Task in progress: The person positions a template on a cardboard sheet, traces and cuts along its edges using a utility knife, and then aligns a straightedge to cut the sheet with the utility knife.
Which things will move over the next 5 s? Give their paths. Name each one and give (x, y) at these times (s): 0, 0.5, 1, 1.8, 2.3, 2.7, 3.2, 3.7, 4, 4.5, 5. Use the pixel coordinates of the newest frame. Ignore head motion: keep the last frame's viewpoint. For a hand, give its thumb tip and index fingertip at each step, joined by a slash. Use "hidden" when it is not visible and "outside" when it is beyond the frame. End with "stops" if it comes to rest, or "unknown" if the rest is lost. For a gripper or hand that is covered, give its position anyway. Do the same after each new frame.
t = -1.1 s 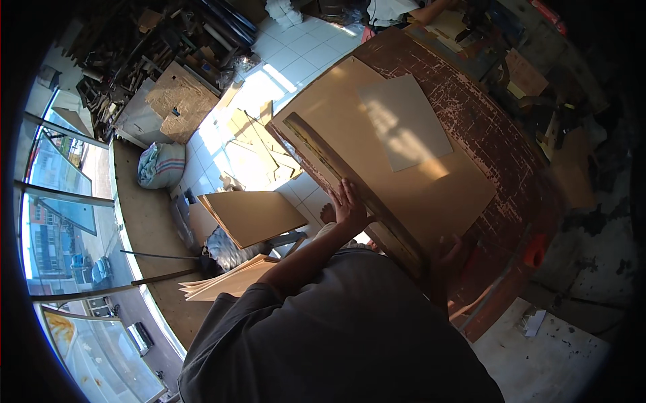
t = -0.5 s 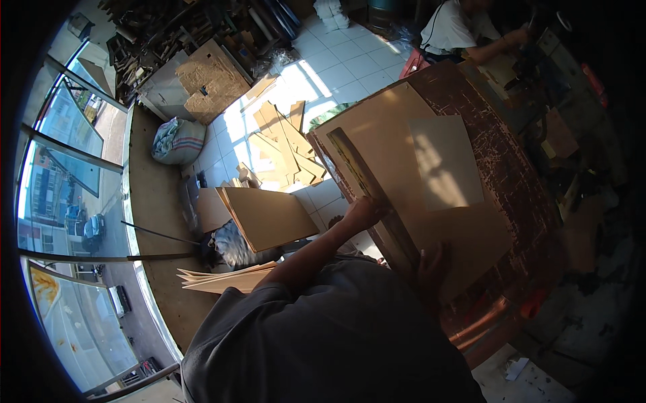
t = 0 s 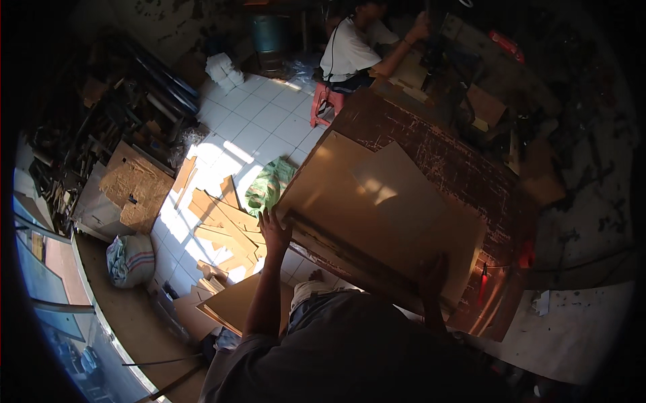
long dark straightedge: (353, 258) (361, 263) (367, 267) stops
left hand: (294, 220)/(275, 204) (303, 211)/(287, 201) (303, 208)/(284, 200) (298, 206)/(285, 198) (299, 204)/(286, 198) (297, 205)/(282, 199) (295, 203)/(283, 199) (298, 205)/(284, 200) (293, 208)/(281, 198) (298, 209)/(279, 194) (333, 194)/(326, 172)

